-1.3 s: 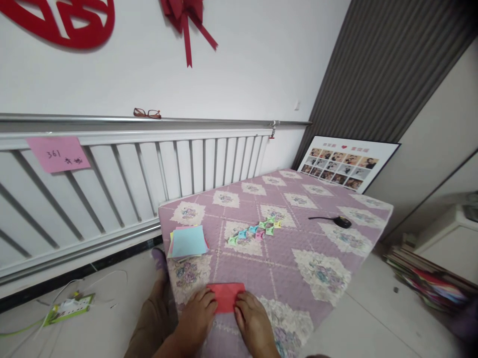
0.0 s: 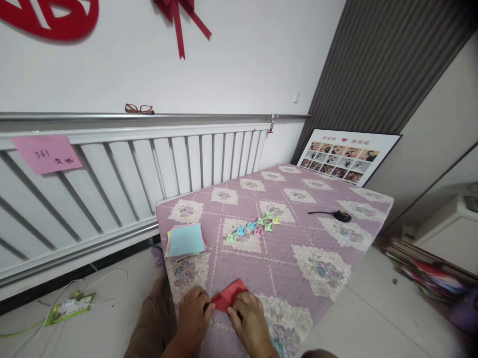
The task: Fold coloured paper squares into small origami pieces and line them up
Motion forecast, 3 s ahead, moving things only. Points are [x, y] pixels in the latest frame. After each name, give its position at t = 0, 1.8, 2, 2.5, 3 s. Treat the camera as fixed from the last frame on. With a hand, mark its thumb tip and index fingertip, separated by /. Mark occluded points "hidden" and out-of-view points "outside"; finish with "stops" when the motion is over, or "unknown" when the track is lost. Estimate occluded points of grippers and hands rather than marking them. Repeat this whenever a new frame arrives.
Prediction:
left hand: [210, 303]/[211, 307] [221, 307]/[225, 307] [221, 306]/[224, 306] [222, 304]/[225, 301] [220, 294]/[223, 295]
right hand: [230, 307]/[233, 315] [235, 304]/[236, 308] [235, 303]/[236, 308] [232, 304]/[233, 305] [235, 301]/[230, 300]

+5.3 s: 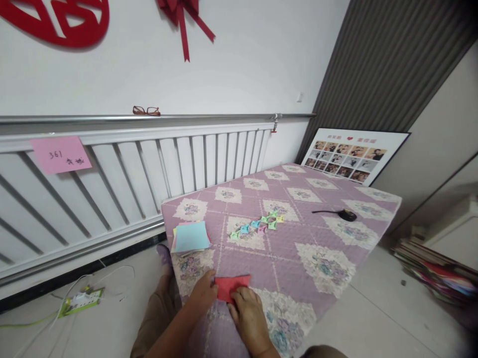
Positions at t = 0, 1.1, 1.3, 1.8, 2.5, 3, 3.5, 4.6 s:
red origami paper: [232, 287] [233, 285] [233, 285] [237, 283] [234, 283] [233, 283] [236, 283] [227, 299]
right hand: [233, 304]/[229, 297] [237, 295]/[238, 300] [238, 297]/[235, 296] [239, 296]/[235, 298] [240, 296]/[238, 294] [241, 288]/[248, 273] [238, 293]/[247, 272] [229, 312]/[246, 287]

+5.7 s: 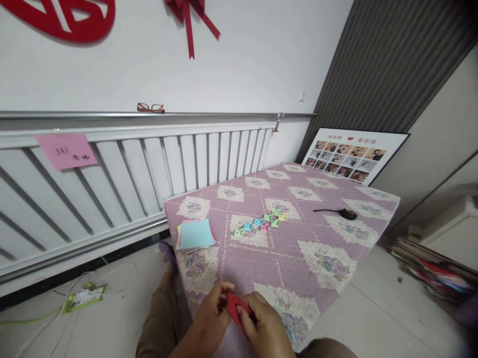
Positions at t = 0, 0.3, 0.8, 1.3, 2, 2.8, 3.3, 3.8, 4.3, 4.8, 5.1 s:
red origami paper: [236, 307] [234, 303] [231, 294] [236, 314] [231, 317] [230, 319] [230, 315] [227, 315] [227, 320] [230, 316] [224, 314]
left hand: [233, 307]/[235, 293] [233, 300]/[235, 291] [234, 302]/[236, 294] [226, 305]/[233, 298] [220, 309]/[227, 306] [223, 318]/[228, 312] [223, 335]/[231, 321] [220, 341]/[232, 325] [218, 349]/[229, 329] [217, 350]/[228, 328] [213, 348]/[227, 326]
right hand: [242, 305]/[240, 316] [244, 302]/[239, 307] [242, 302]/[237, 301] [242, 303]/[238, 294] [244, 315]/[236, 310] [239, 319]/[230, 307] [243, 337]/[230, 316] [235, 308]/[234, 284] [226, 288]/[230, 269] [244, 282]/[239, 272] [232, 322]/[225, 318]

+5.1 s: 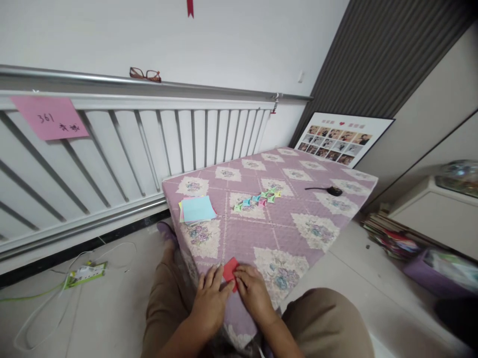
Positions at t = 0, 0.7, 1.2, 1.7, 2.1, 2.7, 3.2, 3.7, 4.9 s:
left hand: [222, 298]/[233, 281] [224, 285]/[229, 277] [225, 278]/[230, 276] [225, 274]/[230, 275] [225, 273]/[228, 275] [224, 268]/[222, 272] [224, 267]/[222, 271] [224, 269]/[227, 271] [227, 267]/[224, 267]
right hand: [239, 277]/[232, 274] [243, 288]/[232, 276] [243, 287]/[232, 276] [240, 281]/[233, 273] [242, 277]/[236, 275] [241, 267]/[244, 275] [240, 266]/[244, 274] [242, 267]/[243, 269] [244, 266]/[242, 269]

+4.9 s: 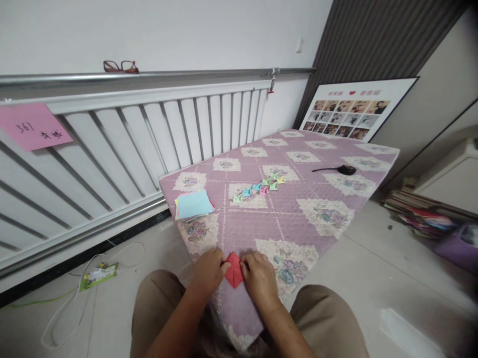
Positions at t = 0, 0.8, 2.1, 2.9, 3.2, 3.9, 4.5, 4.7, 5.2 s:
red origami paper: [234, 270] [232, 270] [234, 268] [235, 268] [239, 282] [237, 282] stops
left hand: [226, 262]/[224, 263] [224, 265]/[229, 265] [228, 282]/[234, 267] [228, 269]/[229, 273] [228, 280]/[228, 283] [228, 272]/[228, 277] [229, 295]/[238, 282] [228, 302]/[237, 287] [226, 308]/[239, 290]
right hand: [244, 261]/[243, 264] [237, 267]/[232, 265] [238, 281]/[231, 266] [239, 271]/[236, 275] [243, 285]/[240, 294] [246, 274]/[245, 280] [249, 286]/[239, 282] [242, 288]/[234, 282] [245, 275]/[242, 274]

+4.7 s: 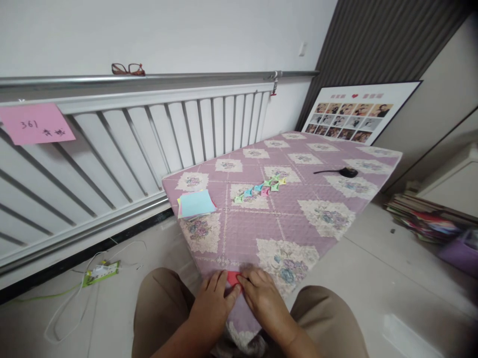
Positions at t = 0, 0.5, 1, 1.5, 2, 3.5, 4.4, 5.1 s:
red origami paper: [233, 278] [236, 280] [236, 281] [238, 284] [231, 284] [233, 285] [236, 300] [237, 300]
left hand: [229, 299]/[238, 285] [227, 305]/[239, 287] [228, 302]/[239, 290] [226, 306]/[240, 296] [232, 288]/[234, 286] [225, 282]/[223, 295] [226, 291]/[222, 301] [230, 289]/[236, 289]
right hand: [243, 285]/[235, 279] [246, 273]/[243, 272] [243, 275]/[240, 274] [246, 280]/[244, 281] [237, 281]/[242, 289] [236, 284]/[245, 298] [239, 287]/[244, 294] [243, 309]/[238, 314]

